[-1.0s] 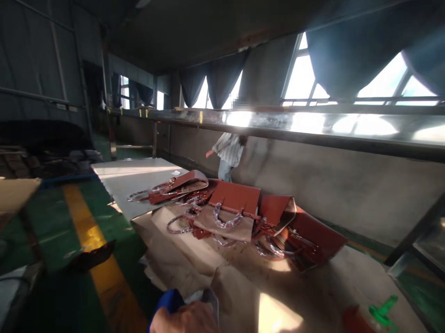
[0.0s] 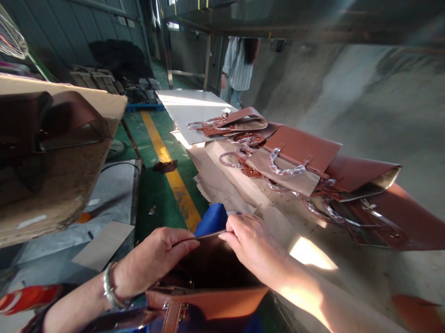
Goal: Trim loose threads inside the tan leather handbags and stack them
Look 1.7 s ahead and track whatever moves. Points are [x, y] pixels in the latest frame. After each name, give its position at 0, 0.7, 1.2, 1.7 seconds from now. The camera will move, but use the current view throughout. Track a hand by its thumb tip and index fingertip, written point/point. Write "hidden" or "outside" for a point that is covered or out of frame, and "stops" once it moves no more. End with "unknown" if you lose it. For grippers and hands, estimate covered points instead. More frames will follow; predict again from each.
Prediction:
tan leather handbag: [207, 282] [192, 262] [193, 263] [195, 264]
left hand: [201, 242]/[197, 257] [187, 270]/[175, 291] unknown
right hand: [225, 232]/[229, 235] [216, 241]/[218, 247] unknown

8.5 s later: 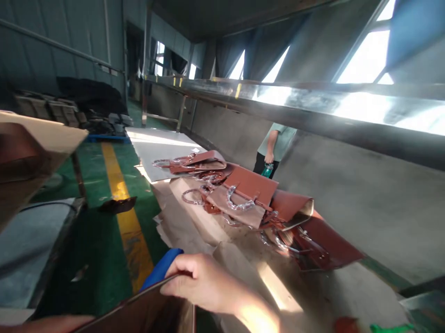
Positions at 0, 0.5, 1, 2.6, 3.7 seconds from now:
tan leather handbag: [149, 314] [160, 328] outside outside outside
right hand: [165, 297]/[165, 296] [191, 283]/[170, 277] [127, 311]/[124, 299] [139, 314]/[151, 307] [160, 295]/[161, 305]

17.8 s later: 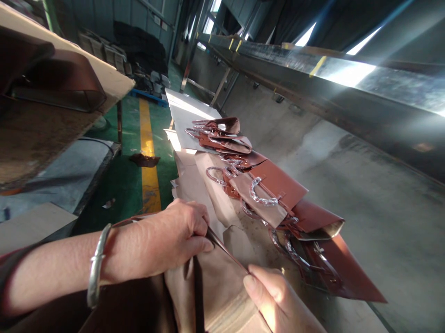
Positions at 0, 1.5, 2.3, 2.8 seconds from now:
tan leather handbag: [184, 291] [181, 299] [168, 313] [168, 311]
left hand: [208, 241]/[194, 255] [211, 236]/[201, 241] [197, 234]/[194, 251] unknown
right hand: [248, 279]/[238, 275] [217, 239]/[219, 254] [206, 257]/[225, 257] [204, 252]/[225, 254]

